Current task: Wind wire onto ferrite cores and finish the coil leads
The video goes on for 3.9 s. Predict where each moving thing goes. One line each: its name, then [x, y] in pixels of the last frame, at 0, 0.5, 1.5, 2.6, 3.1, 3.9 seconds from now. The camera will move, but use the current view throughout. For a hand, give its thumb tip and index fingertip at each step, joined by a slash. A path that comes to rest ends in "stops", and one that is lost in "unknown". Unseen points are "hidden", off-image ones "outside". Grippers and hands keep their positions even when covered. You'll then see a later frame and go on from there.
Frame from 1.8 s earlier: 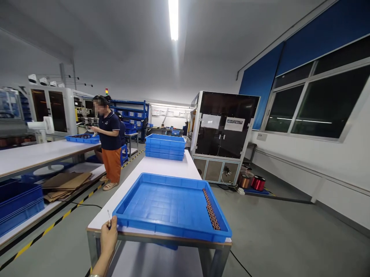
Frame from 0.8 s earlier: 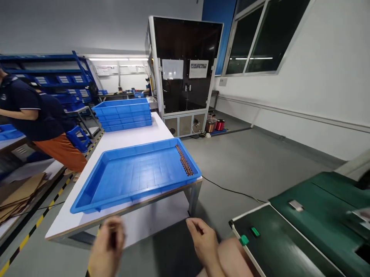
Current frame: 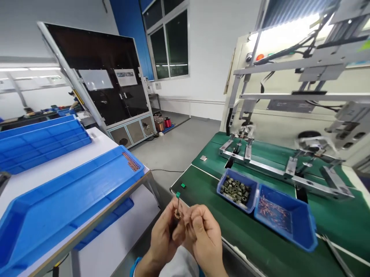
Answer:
copper-wound ferrite ring: [177, 219] [232, 237] [207, 218] [208, 215] [203, 211] [194, 221]
dark-handled metal hook tool: [176, 213] [230, 232] [208, 213] [206, 210] [203, 206] [193, 219]
left hand: [173, 205]/[184, 219] [228, 225]/[237, 239] [204, 220]/[204, 216] [204, 215]/[206, 212] [203, 209]/[204, 211] [206, 231]/[191, 232]
right hand: [198, 212]/[192, 222] [282, 238]/[261, 246] [216, 213]/[212, 224] [220, 211]/[214, 223] [234, 222]/[221, 228] [221, 240]/[205, 249]

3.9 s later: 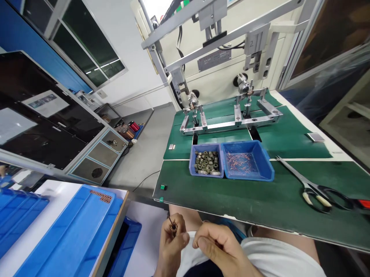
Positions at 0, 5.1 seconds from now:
copper-wound ferrite ring: [174, 228] [180, 192]
dark-handled metal hook tool: [172, 225] [178, 188]
left hand: [186, 231]/[177, 238] [190, 192]/[192, 199]

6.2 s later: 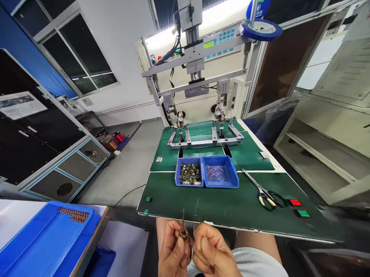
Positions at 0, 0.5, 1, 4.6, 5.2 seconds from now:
copper-wound ferrite ring: [184, 233] [182, 232] [190, 234] [179, 224] [180, 222]
dark-handled metal hook tool: [183, 225] [184, 225] hidden hidden [212, 237]
right hand: [206, 237]/[202, 251] [204, 230]/[202, 233] [193, 239]/[194, 238] unknown

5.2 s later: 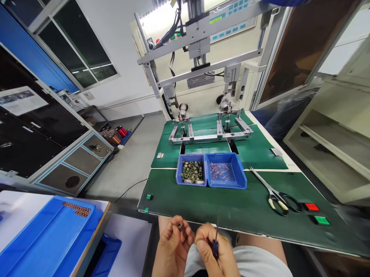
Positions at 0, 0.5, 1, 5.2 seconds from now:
copper-wound ferrite ring: [180, 226] [166, 217] [183, 231] [153, 224]
dark-handled metal hook tool: [215, 245] [205, 247] [196, 248] [152, 218]
left hand: [178, 226]/[178, 219] [166, 214]/[163, 209] [184, 234]/[182, 226] [157, 225]/[164, 224]

